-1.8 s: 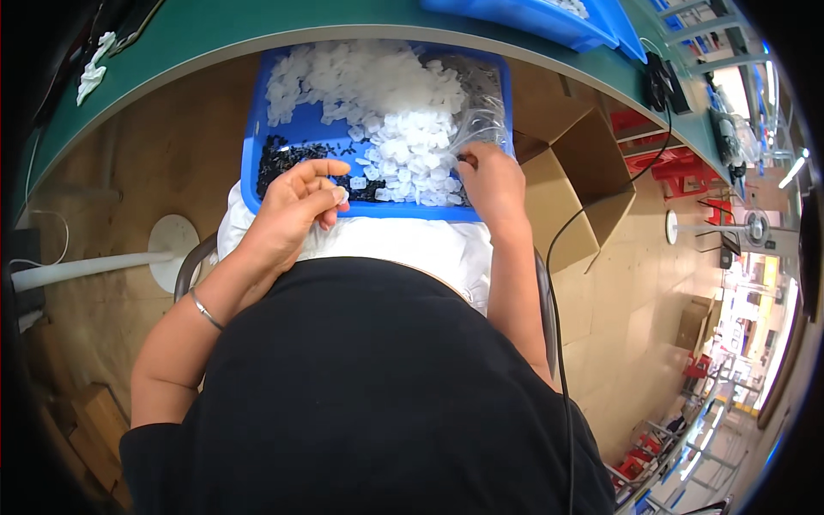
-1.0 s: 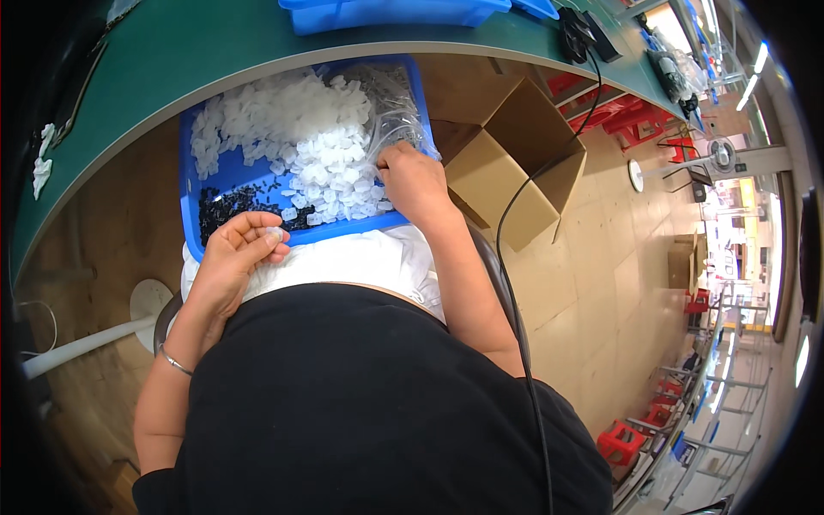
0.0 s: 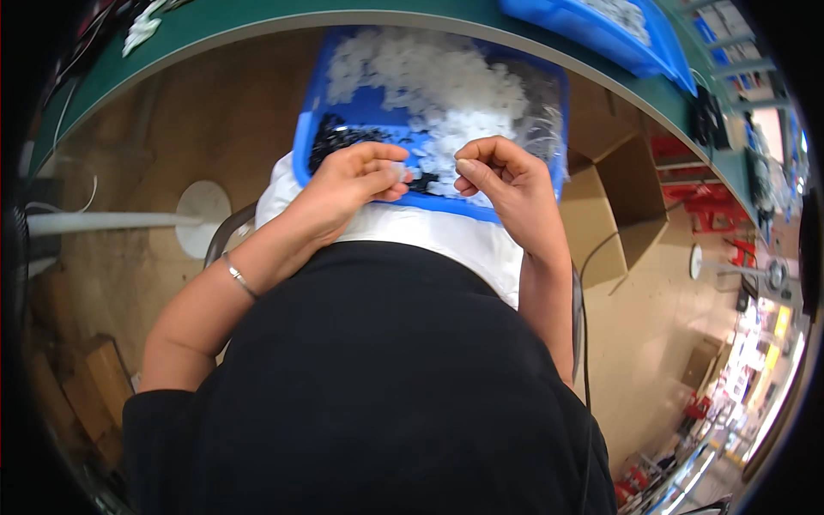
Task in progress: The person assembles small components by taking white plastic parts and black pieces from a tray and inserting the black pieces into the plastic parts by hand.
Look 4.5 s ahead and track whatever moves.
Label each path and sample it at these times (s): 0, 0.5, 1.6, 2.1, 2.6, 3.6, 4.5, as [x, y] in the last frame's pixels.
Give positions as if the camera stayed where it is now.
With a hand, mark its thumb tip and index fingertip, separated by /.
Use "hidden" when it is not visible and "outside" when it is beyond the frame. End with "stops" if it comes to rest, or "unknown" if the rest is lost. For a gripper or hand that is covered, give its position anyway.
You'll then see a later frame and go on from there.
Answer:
right hand: [466, 161]/[462, 161] [424, 166]/[420, 157] [419, 175]/[422, 165] [424, 172]/[419, 167] [419, 171]/[420, 164] [412, 181]/[418, 173] [422, 176]/[417, 171]

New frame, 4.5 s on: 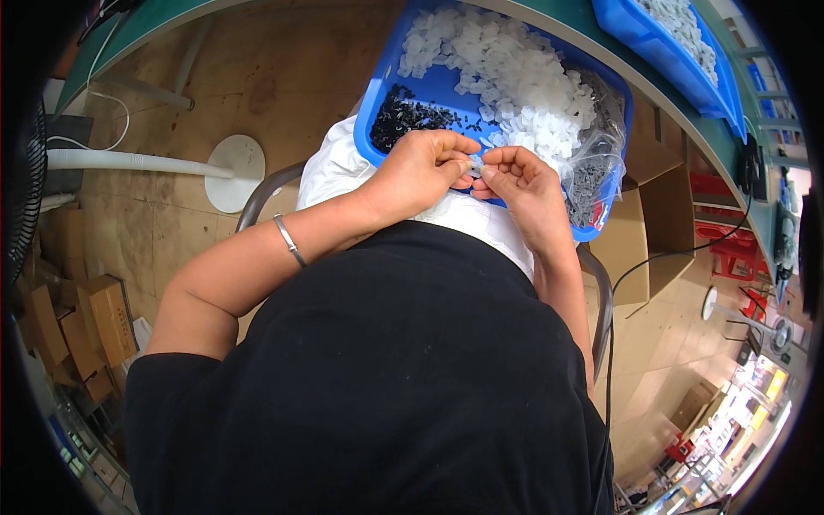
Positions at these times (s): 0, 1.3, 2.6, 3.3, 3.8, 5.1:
small translucent white plastic part: hidden hidden [469, 152] [481, 155] [471, 157] [482, 177]
left hand: [470, 164]/[475, 153] [482, 144]/[488, 134] [463, 157]/[469, 141] [477, 164]/[479, 145] [462, 148]/[464, 139] [481, 177]/[491, 167]
right hand: [488, 167]/[483, 161] [487, 175]/[487, 172] [483, 154]/[475, 144] [485, 159]/[490, 155] [567, 155]/[563, 157] [503, 162]/[501, 162]

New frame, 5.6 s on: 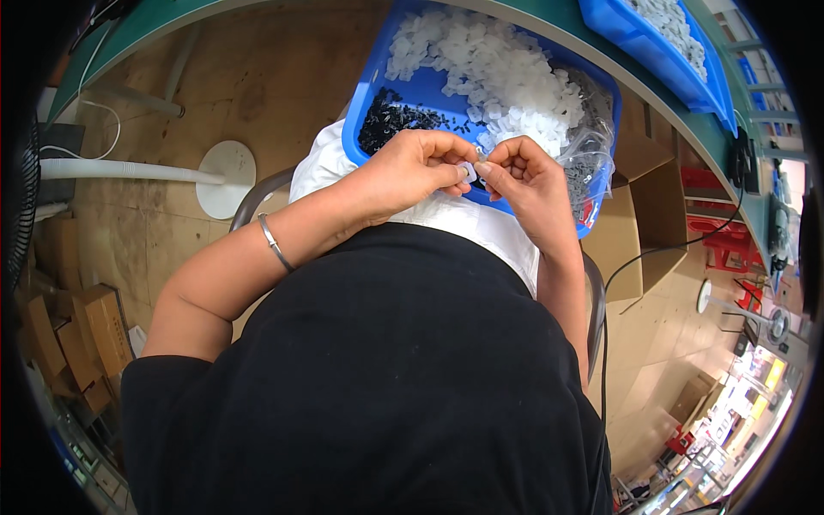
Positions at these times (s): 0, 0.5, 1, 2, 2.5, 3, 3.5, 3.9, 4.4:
small translucent white plastic part: [467, 171] [461, 172] [463, 159] [465, 168] [463, 164] [463, 163] [465, 161] [466, 159] [483, 155]
left hand: [466, 169]/[477, 159] [460, 172]/[471, 165] [455, 162]/[466, 150] [453, 173]/[465, 157] [451, 169]/[463, 152] [452, 166]/[459, 153] [455, 168]/[460, 159] [457, 157]/[462, 146] [471, 154]/[472, 142]
right hand: [483, 168]/[490, 164] [483, 162]/[475, 144] [479, 161]/[473, 149] [476, 173]/[474, 163] [471, 169]/[470, 162] [477, 170]/[471, 165] [477, 172]/[470, 168] [488, 166]/[479, 158] [504, 156]/[495, 154]

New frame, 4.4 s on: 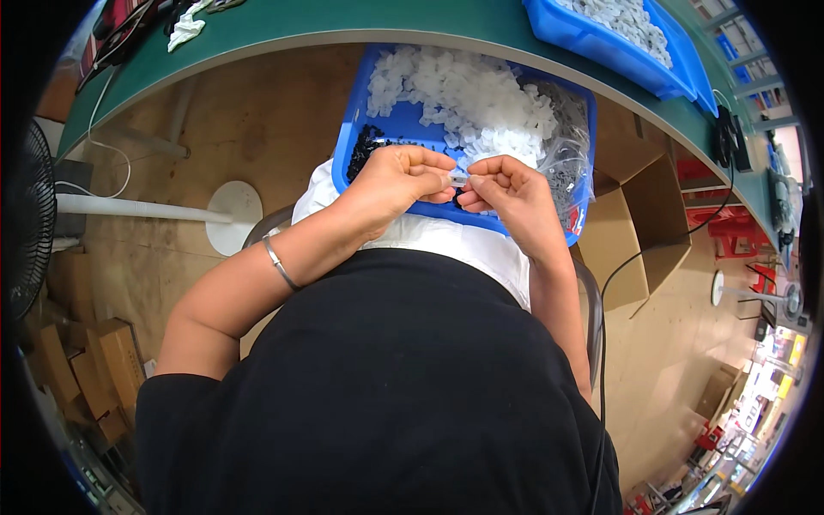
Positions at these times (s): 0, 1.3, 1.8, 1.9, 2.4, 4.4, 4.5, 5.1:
small translucent white plastic part: hidden hidden hidden hidden [426, 143] [431, 171] [431, 171] [434, 183]
left hand: [448, 177]/[450, 166] [477, 130]/[481, 124] [440, 149]/[450, 137] [446, 146]/[452, 138] [427, 132]/[426, 139] [428, 173]/[427, 173] [429, 173]/[427, 173] [432, 179]/[432, 177]
right hand: [478, 175]/[471, 174] [452, 197]/[446, 181] [436, 190]/[435, 189] [438, 189]/[438, 190] [444, 186]/[444, 185] [442, 171]/[440, 165] [442, 171]/[440, 165] [461, 178]/[458, 163]

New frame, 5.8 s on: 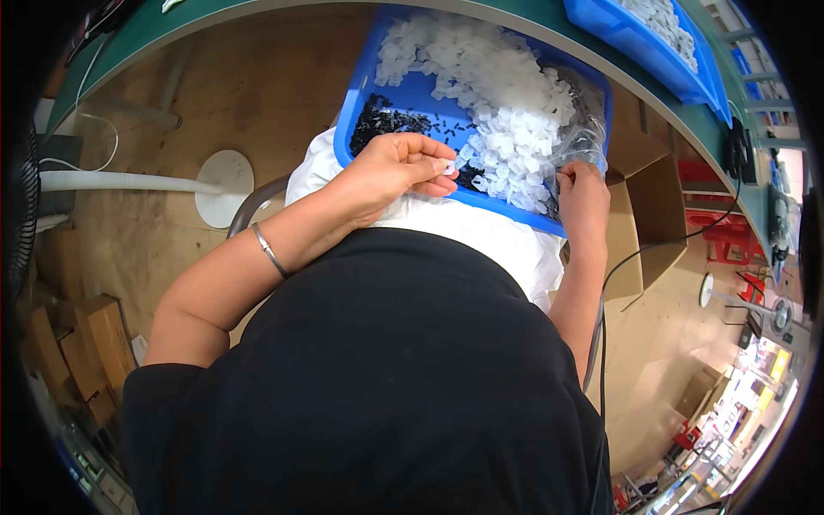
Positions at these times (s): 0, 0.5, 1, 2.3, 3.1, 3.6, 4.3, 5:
right hand: [566, 177]/[568, 175] [567, 176]/[567, 177] [586, 172]/[583, 165] [460, 172]/[459, 174] [457, 177]/[457, 177] [476, 156]/[467, 156] [470, 163]/[465, 156] [471, 162]/[473, 158]

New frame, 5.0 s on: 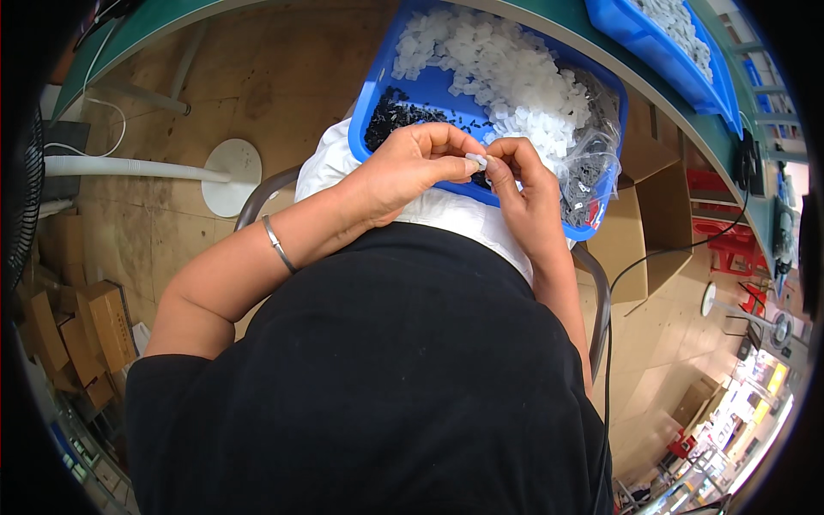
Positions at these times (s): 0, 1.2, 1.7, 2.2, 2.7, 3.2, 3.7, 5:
small translucent white plastic part: [476, 161] [472, 161] [468, 164] [469, 167] [469, 167] [521, 121] hidden hidden
left hand: [475, 164]/[483, 155] [462, 164]/[475, 148] [464, 167]/[477, 152] [463, 163]/[471, 153] [465, 163]/[473, 156] [513, 113]/[524, 106] [552, 119]/[554, 105] [451, 155]/[456, 152]
right hand: [488, 161]/[490, 156] [479, 171]/[484, 155] [475, 171]/[478, 164] [481, 170]/[478, 164] [482, 169]/[479, 163] [525, 141]/[520, 132] [509, 172]/[508, 164] [495, 172]/[498, 169]

